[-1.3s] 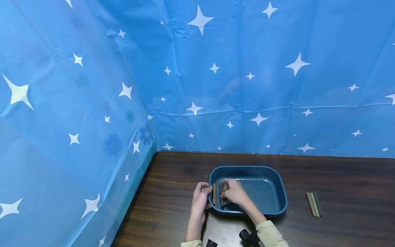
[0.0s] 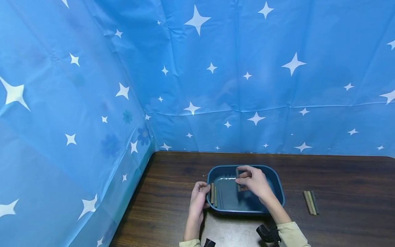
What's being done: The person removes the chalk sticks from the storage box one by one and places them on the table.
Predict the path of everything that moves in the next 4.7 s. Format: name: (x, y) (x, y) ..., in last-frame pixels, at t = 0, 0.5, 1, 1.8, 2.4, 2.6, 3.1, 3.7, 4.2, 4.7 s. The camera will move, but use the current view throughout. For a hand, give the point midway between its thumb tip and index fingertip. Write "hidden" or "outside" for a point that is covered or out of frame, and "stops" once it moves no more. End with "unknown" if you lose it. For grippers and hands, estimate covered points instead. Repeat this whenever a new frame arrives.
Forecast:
dark gray chalk stick: (238, 180) (246, 176) (262, 175) (290, 181) (311, 189) (318, 194) (318, 203) stops
right hand: (229, 170) (238, 166) (253, 165) (278, 171) (298, 180) (304, 184) (305, 191) (310, 182) (294, 171) (265, 166)

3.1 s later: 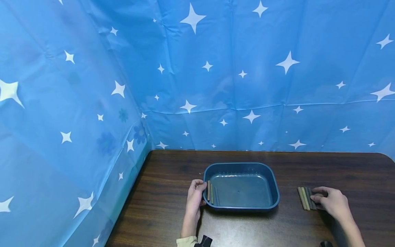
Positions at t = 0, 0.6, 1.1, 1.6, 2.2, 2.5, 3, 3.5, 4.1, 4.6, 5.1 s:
right hand: (299, 187) (304, 178) (288, 168) (260, 163) (244, 166) (235, 169) (222, 174) (212, 179) (205, 181) stops

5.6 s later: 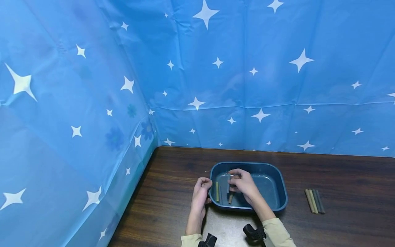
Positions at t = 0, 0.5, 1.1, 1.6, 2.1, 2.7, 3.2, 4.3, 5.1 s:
blue chalk stick: (228, 184) (257, 175) (285, 177) (302, 185) (321, 192) (325, 200) stops
orange-brown chalk stick: (231, 195) (242, 196) stops
right hand: (223, 172) (250, 164) (275, 165) (289, 172) (304, 180) (313, 188) (313, 188) (298, 169) (254, 173)

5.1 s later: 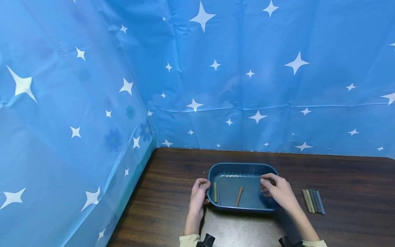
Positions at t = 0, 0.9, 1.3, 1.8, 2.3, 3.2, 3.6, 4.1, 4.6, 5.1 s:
orange-brown chalk stick: (239, 196) (236, 197) (225, 196) (218, 194) (216, 192) (225, 189) (237, 185) (255, 181) (273, 179) (288, 181)
right hand: (251, 174) (229, 181) (218, 183) (211, 184) (209, 185) (216, 177) (227, 172) (245, 168) (262, 165) (276, 167)

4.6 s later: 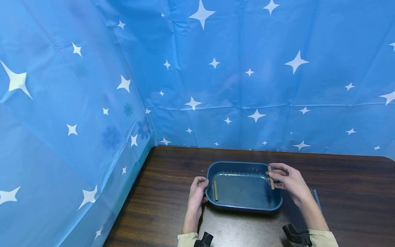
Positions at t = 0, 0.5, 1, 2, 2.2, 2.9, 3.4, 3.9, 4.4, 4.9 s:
orange-brown chalk stick: (271, 178) (286, 180) (305, 185) (323, 198) (324, 200) (320, 201) stops
right hand: (260, 164) (274, 166) (290, 171) (308, 185) (309, 186) (312, 186) (312, 179) (292, 172) (270, 171) (247, 173)

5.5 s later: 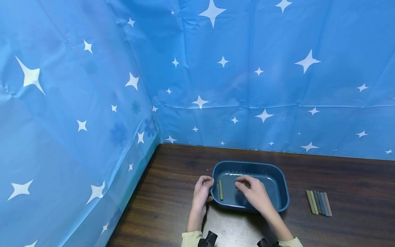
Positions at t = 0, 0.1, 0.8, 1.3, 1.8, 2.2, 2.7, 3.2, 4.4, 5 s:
yellow-green chalk stick: (221, 190) (221, 190) (221, 190) (219, 190) (220, 188) (222, 185) (234, 177) (249, 172) (286, 174) (306, 182)
right hand: (228, 177) (226, 177) (213, 180) (211, 181) (211, 181) (214, 176) (224, 166) (240, 161) (276, 162) (294, 170)

